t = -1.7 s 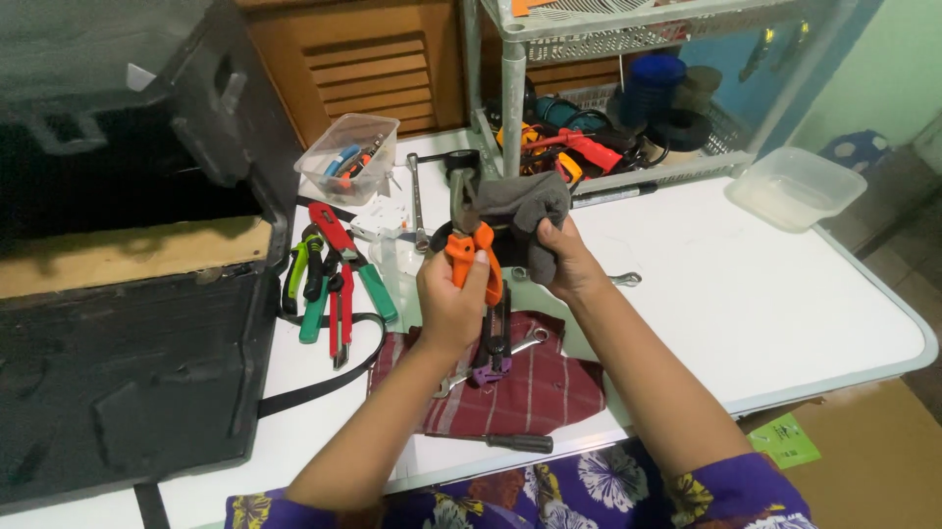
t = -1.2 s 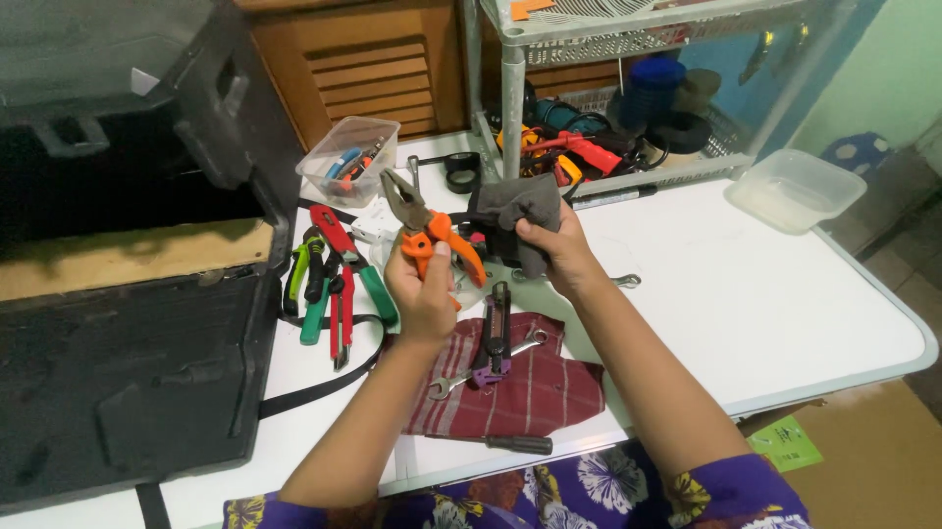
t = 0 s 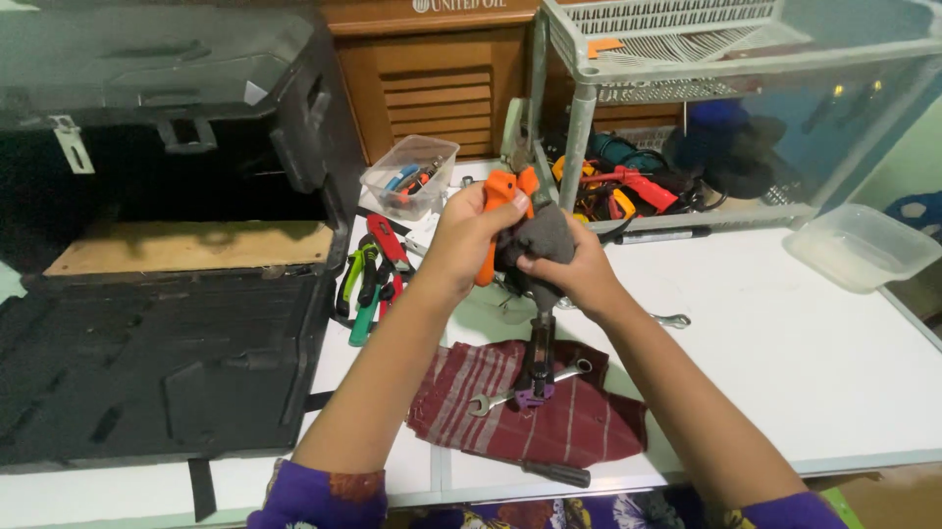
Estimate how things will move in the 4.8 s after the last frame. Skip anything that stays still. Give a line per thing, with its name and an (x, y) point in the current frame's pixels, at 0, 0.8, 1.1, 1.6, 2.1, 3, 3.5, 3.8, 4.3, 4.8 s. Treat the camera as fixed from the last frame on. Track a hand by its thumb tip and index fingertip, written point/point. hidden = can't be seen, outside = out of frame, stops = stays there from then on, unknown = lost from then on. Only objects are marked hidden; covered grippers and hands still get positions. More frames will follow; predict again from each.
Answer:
orange-handled pliers: (508, 185) (455, 245) (453, 257) (462, 264) (466, 259) (485, 260) (483, 220) (484, 232) (488, 221) (440, 154)
gray and yellow-green cleaning cloth: (542, 242) (590, 233) (616, 229) (609, 232) (610, 234) (613, 233) (614, 232) (607, 237) (607, 236) (591, 234)
left hand: (521, 198)/(527, 194) (462, 272)/(445, 256) (453, 284)/(434, 270) (460, 291)/(446, 275) (461, 283)/(439, 275) (471, 285)/(485, 261) (480, 256)/(475, 232) (478, 258)/(474, 240) (480, 246)/(488, 221) (446, 163)/(458, 144)
right hand: (523, 264)/(529, 223) (565, 265)/(575, 210) (592, 259)/(607, 201) (585, 262)/(603, 200) (585, 265)/(607, 203) (588, 265)/(609, 206) (591, 262)/(613, 212) (583, 270)/(601, 207) (581, 267)/(602, 206) (568, 268)/(591, 208)

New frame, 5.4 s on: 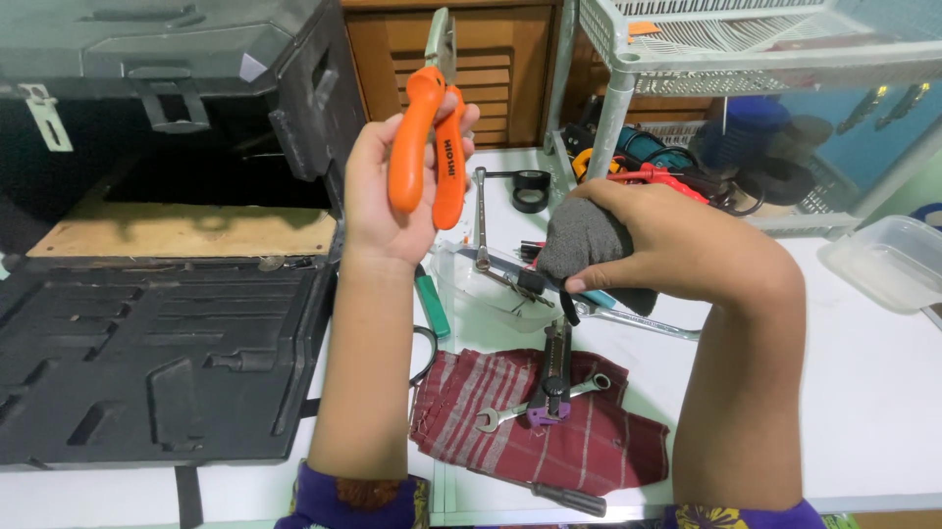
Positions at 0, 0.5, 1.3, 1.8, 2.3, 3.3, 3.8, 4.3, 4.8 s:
orange-handled pliers: (434, 110) (487, 120) (524, 131) (520, 132) (529, 152) (527, 217) (517, 203) (519, 191) (470, 164)
gray and yellow-green cleaning cloth: (589, 244) (616, 148) (559, 178) (554, 198) (554, 206) (565, 198) (561, 237) (577, 241) (628, 226)
left hand: (393, 116)/(448, 99) (477, 141)/(486, 129) (507, 165)/(483, 133) (510, 170)/(514, 117) (518, 160)/(528, 136) (527, 177)/(538, 194) (515, 180)/(531, 186) (513, 173)/(519, 179) (449, 141)/(471, 146)
right hand: (564, 291)/(572, 200) (607, 140)/(619, 99) (534, 184)/(552, 139) (524, 223)/(536, 174) (541, 251)/(558, 185) (539, 190)/(568, 185) (550, 261)/(581, 219) (563, 269)/(583, 226) (609, 256)/(633, 199)

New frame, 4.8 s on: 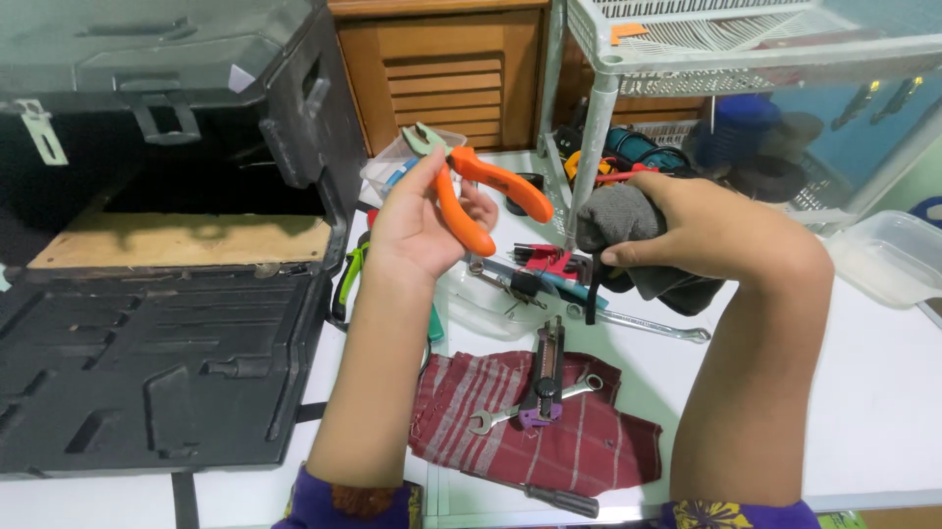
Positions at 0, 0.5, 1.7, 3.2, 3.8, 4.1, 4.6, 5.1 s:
orange-handled pliers: (461, 170) (504, 201) (553, 266) (648, 178) (651, 171) (668, 172) stops
gray and yellow-green cleaning cloth: (624, 228) (603, 233) (620, 285) (657, 281) stops
left hand: (438, 148)/(461, 152) (492, 179)/(507, 178) (549, 234)/(562, 234) (668, 201)/(656, 180) (561, 257)/(571, 255) (512, 307)/(513, 281) (511, 313)/(508, 308) (497, 301)/(495, 297)
right hand: (602, 261)/(626, 202) (572, 269)/(570, 193) (609, 242)/(596, 234) (677, 169)/(673, 150) (667, 172)/(673, 159) (608, 213)/(601, 207) (514, 252)/(515, 244) (426, 210)/(419, 176)

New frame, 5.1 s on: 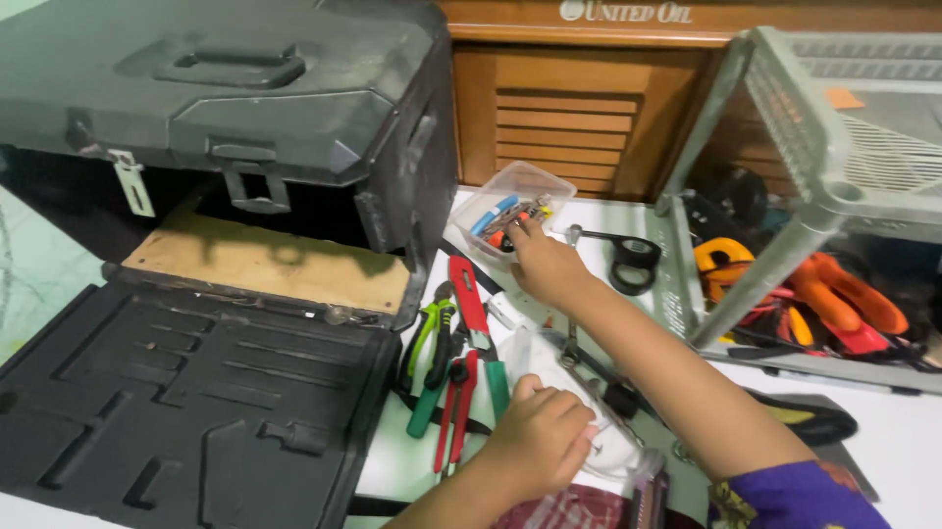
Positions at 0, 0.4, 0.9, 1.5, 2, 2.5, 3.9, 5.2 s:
gray and yellow-green cleaning cloth: (802, 429) (802, 429) (802, 429) (802, 429) (802, 429) (802, 429) (802, 429) (722, 428)
clear plastic tub of small tools: (514, 215) (509, 216) (526, 243) outside outside outside stops
black and purple utility knife: (646, 495) (646, 495) (646, 495) (646, 495) (646, 495) (646, 495) (659, 516) (596, 407)
left hand: (591, 433)/(589, 426) (584, 432)/(575, 428) (589, 441)/(581, 436) (594, 453)/(597, 436) outside outside outside (588, 503)/(602, 463)
right hand: (515, 271)/(513, 229) (499, 265)/(512, 257) (518, 301)/(525, 282) outside outside outside outside (747, 448)/(749, 420)

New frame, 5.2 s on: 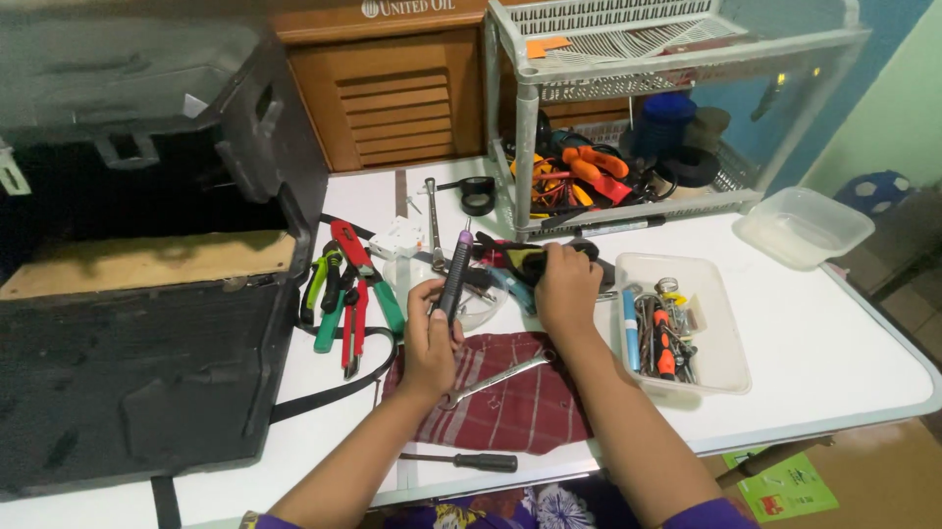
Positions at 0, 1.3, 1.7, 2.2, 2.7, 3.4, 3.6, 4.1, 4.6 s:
gray and yellow-green cleaning cloth: (536, 263) (505, 298) (484, 297) (501, 286) (491, 275) (478, 335) (482, 330) (486, 303) (474, 294)
black and purple utility knife: (455, 279) (441, 298) (404, 285) (462, 298) (448, 292) (446, 296) (443, 295) (415, 296) (404, 295)
left hand: (439, 311)/(443, 284) (469, 303)/(451, 277) (440, 288)/(427, 284) (496, 323)/(463, 291) (464, 311)/(458, 283) (432, 310)/(467, 310) (425, 304)/(445, 320) (423, 285)/(451, 280) (431, 294)/(451, 282)
right hand: (552, 269)/(548, 250) (539, 259)/(512, 255) (548, 250)/(499, 254) (537, 257)/(507, 256) (530, 285)/(514, 237) (497, 317)/(491, 249) (507, 308)/(491, 260) (532, 280)/(509, 277) (526, 275)/(525, 258)

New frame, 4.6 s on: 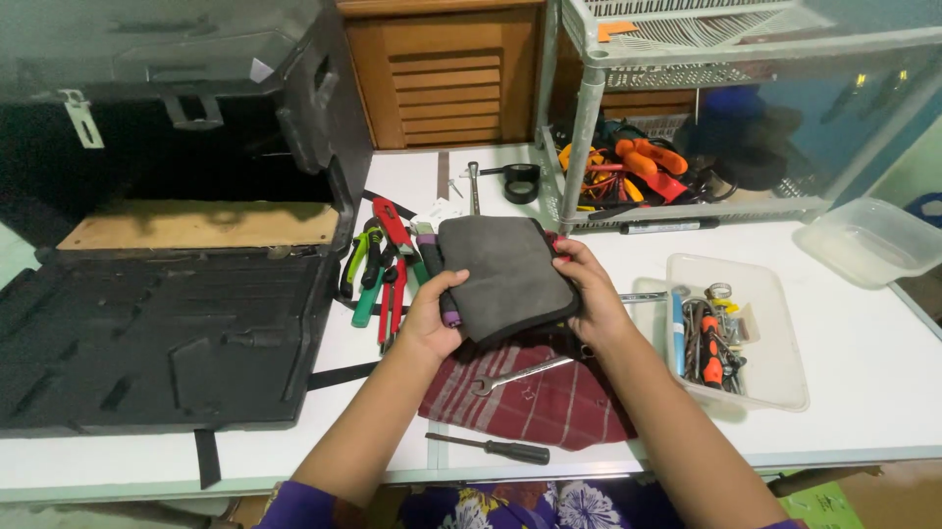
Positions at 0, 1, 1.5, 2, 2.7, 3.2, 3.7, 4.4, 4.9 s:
gray and yellow-green cleaning cloth: (505, 276) (502, 265) (502, 272) (502, 291) (553, 273) (464, 280) (499, 265) (517, 277) (514, 275)
black and purple utility knife: (436, 272) (424, 266) (425, 265) (418, 274) (441, 270) (457, 236) (470, 266) (479, 276) (465, 274)
left hand: (462, 272)/(482, 263) (462, 264)/(461, 236) (463, 263)/(450, 242) (460, 265)/(446, 250) (461, 267)/(462, 248) (477, 285)/(485, 267) (482, 278)/(479, 252) (502, 287)/(490, 269) (491, 277)/(478, 262)
right hand: (558, 262)/(559, 245) (557, 253)/(551, 229) (522, 288)/(535, 235) (518, 301)/(534, 243) (571, 269)/(557, 240) (466, 336)/(473, 301) (521, 288)/(512, 255) (529, 260)/(530, 236) (540, 251)/(527, 239)

